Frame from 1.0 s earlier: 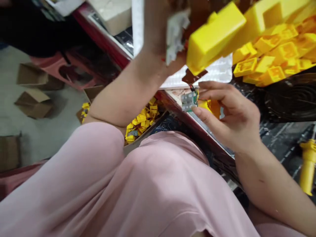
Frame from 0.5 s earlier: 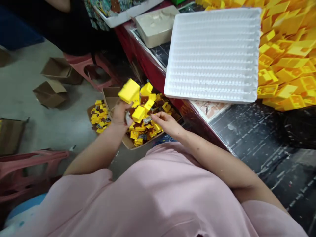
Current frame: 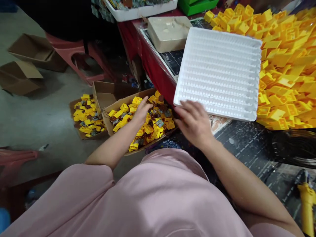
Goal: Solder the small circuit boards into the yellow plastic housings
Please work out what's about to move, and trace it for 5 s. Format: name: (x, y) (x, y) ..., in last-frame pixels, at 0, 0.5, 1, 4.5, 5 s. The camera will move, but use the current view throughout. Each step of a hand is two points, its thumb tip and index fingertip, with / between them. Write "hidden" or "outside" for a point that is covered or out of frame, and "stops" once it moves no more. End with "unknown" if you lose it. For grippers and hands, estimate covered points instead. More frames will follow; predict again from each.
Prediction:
empty white ribbed tray: (220, 74) (229, 75) hidden hidden hidden
left hand: (154, 105)/(154, 101) (165, 118)/(166, 113) (180, 138)/(181, 133) (201, 163)/(197, 163) (198, 169)/(200, 166)
right hand: (174, 120)/(172, 108) (203, 107)/(197, 95) unknown

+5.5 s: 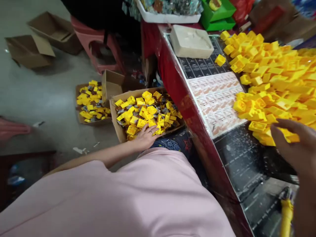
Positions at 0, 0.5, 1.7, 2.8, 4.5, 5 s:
white tray of circuit boards: (168, 9) (168, 9) (168, 9) outside outside outside
left hand: (154, 137)/(159, 136) (150, 126)/(157, 118) (195, 84)/(199, 79) (195, 80)/(194, 83) (143, 7)/(145, 17) outside/(150, 3)
right hand: (270, 125)/(270, 119) (220, 70)/(227, 62) (221, 45)/(226, 39) (171, 34)/(174, 26) (171, 31)/(173, 22) (174, 25)/(177, 14)

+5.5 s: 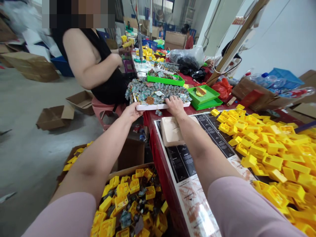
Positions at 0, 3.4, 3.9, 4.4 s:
white tray of circuit boards: (160, 94) (182, 133) (180, 141) (189, 131)
right hand: (164, 109)/(165, 102) (192, 165)/(196, 159) (197, 169)/(200, 160) (206, 174)/(207, 163)

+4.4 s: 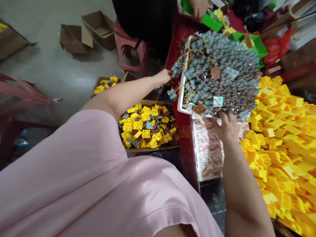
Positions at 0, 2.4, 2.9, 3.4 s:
white tray of circuit boards: (219, 76) (217, 89) stops
empty cardboard box: (132, 79) (121, 48) (126, 42) (126, 42)
small brown circuit board with yellow wire: hidden hidden (147, 50) (251, 55)
left hand: (179, 71)/(181, 73) (150, 85)/(148, 82) (141, 55)/(149, 48) (264, 27)/(244, 57)
right hand: (212, 118)/(216, 112) (197, 158)/(204, 143) (197, 150)/(206, 137) (193, 140)/(203, 130)

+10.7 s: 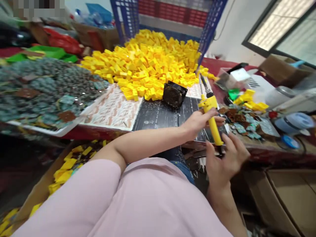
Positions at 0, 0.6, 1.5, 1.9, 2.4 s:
yellow soldering gun: (211, 115) (230, 122) (208, 127) (169, 130) (179, 125)
yellow plastic housing: hidden hidden (156, 126) (157, 127) (164, 123)
left hand: (221, 107)/(221, 114) (208, 115)/(208, 108) (148, 121)/(155, 114) (142, 121)/(147, 114) (141, 126)/(144, 118)
right hand: (205, 147)/(213, 139) (226, 116)/(235, 97) (179, 125)/(182, 122) (155, 130)/(156, 124) (162, 128)/(164, 122)

